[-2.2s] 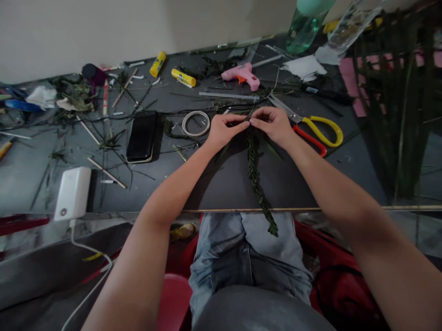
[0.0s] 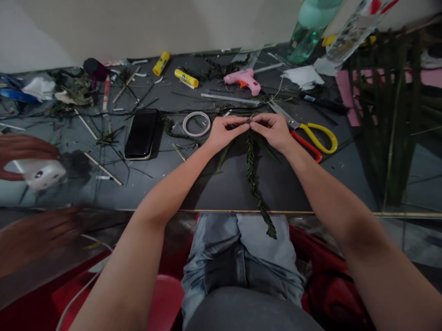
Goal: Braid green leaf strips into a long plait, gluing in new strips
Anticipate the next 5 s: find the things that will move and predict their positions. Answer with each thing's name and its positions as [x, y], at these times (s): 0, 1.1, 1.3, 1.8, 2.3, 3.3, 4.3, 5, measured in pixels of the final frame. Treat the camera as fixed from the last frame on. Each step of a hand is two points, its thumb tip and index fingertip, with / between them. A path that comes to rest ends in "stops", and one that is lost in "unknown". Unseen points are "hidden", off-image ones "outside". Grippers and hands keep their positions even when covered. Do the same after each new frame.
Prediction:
scissors with red and yellow handles: [304, 133] [304, 133] [316, 124] [312, 123] stops
left hand: [250, 126]/[251, 121] [248, 126]/[247, 115] [248, 125]/[248, 118] [247, 123]/[248, 119] [246, 123]/[249, 117] [246, 123]/[248, 122] [245, 118]/[245, 118] [237, 122]/[243, 124]
right hand: [247, 126]/[248, 125] [257, 117]/[258, 126] [266, 114]/[270, 116] [253, 129]/[248, 127] [252, 124]/[250, 124] [250, 124]/[254, 112] [249, 130]/[243, 122] [250, 124]/[248, 123]

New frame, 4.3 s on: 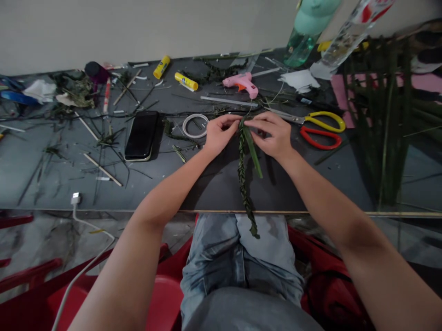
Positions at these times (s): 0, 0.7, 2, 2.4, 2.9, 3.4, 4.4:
braided green leaf plait: [243, 178] [247, 177] [250, 178] [251, 173] [246, 175] [223, 177] [229, 181]
left hand: [243, 120]/[244, 120] [236, 124]/[242, 126] [251, 131]/[242, 113] [253, 128]/[257, 124] [245, 122]/[244, 115] [250, 137]/[251, 131] [245, 130]/[247, 128]
right hand: [248, 131]/[242, 124] [249, 126]/[246, 125] [249, 131]/[241, 125] [257, 130]/[259, 121] [249, 129]/[245, 124] [252, 127]/[249, 127] [248, 122]/[250, 126]

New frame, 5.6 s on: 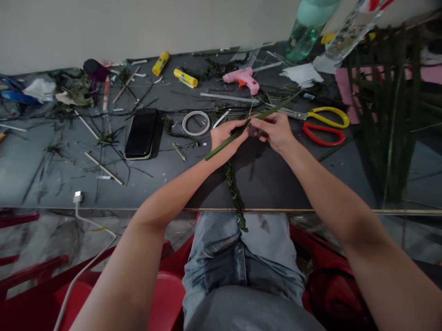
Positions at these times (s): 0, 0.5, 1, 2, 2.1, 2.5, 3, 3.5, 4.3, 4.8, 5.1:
braided green leaf plait: [231, 179] [230, 181] [227, 177] [228, 179] [229, 179] [230, 178] [225, 178] [210, 178] [212, 177] [220, 172] [220, 174]
left hand: [248, 127]/[250, 122] [250, 130]/[251, 125] [243, 120]/[243, 124] [244, 123]/[246, 124] [245, 123]/[246, 125] [249, 121]/[247, 121] [247, 122]/[245, 131] [252, 143]/[250, 147] [252, 132]/[249, 137] [248, 120]/[246, 120] [254, 128]/[251, 125]
right hand: [248, 120]/[250, 122] [246, 123]/[249, 122] [267, 107]/[280, 75] [240, 122]/[239, 125] [243, 119]/[240, 126] [246, 119]/[245, 125] [244, 127]/[256, 108] [257, 116]/[259, 119] [291, 95]/[286, 103] [247, 116]/[247, 128] [248, 120]/[253, 100]

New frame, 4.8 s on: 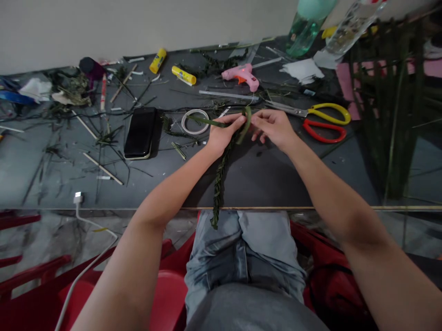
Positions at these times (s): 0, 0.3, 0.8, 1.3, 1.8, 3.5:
braided green leaf plait: [221, 171] [221, 173] [223, 173] [223, 167] [225, 165] [244, 155]
left hand: [248, 118]/[247, 118] [255, 126]/[252, 123] [252, 131]/[247, 118] [243, 113]/[242, 117] [243, 115]/[240, 112] unknown
right hand: [248, 114]/[248, 126] [248, 118]/[254, 98] [246, 117]/[248, 124] [247, 128]/[248, 123] [247, 129]/[245, 121] [234, 138]/[237, 146]

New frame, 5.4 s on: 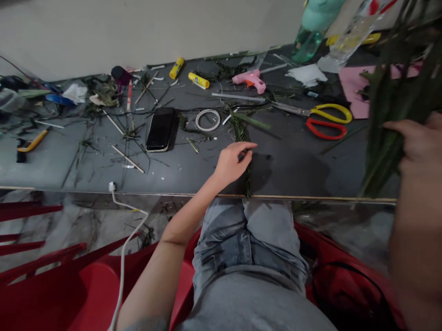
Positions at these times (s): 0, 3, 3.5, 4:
long green leaf strip: hidden [228, 109] [252, 110] [257, 113]
bunch of long green leaves: [395, 103] [381, 106] stops
left hand: [250, 152]/[258, 147] [235, 130]/[232, 134] [250, 114]/[251, 119] [255, 125]/[254, 129]

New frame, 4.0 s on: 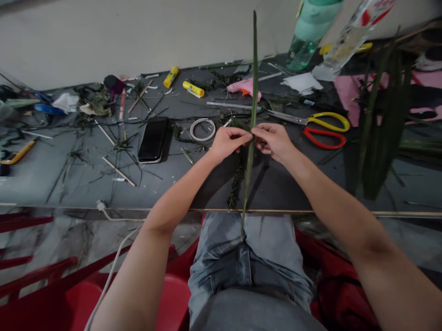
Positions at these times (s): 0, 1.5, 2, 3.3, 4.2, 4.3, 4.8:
long green leaf strip: [253, 124] [254, 123] [249, 135] [252, 124] [256, 132] [255, 135] [256, 124]
left hand: [252, 135]/[251, 140] [248, 137]/[248, 139] [249, 130]/[249, 137] [250, 150]/[240, 154] [261, 150]/[240, 159] [262, 149]/[242, 161] [201, 109]/[199, 113]
right hand: [244, 131]/[254, 135] [248, 136]/[255, 141] [253, 138]/[248, 139] [254, 146]/[260, 151] [256, 147]/[264, 152] [254, 147]/[261, 154] [256, 140]/[264, 145]

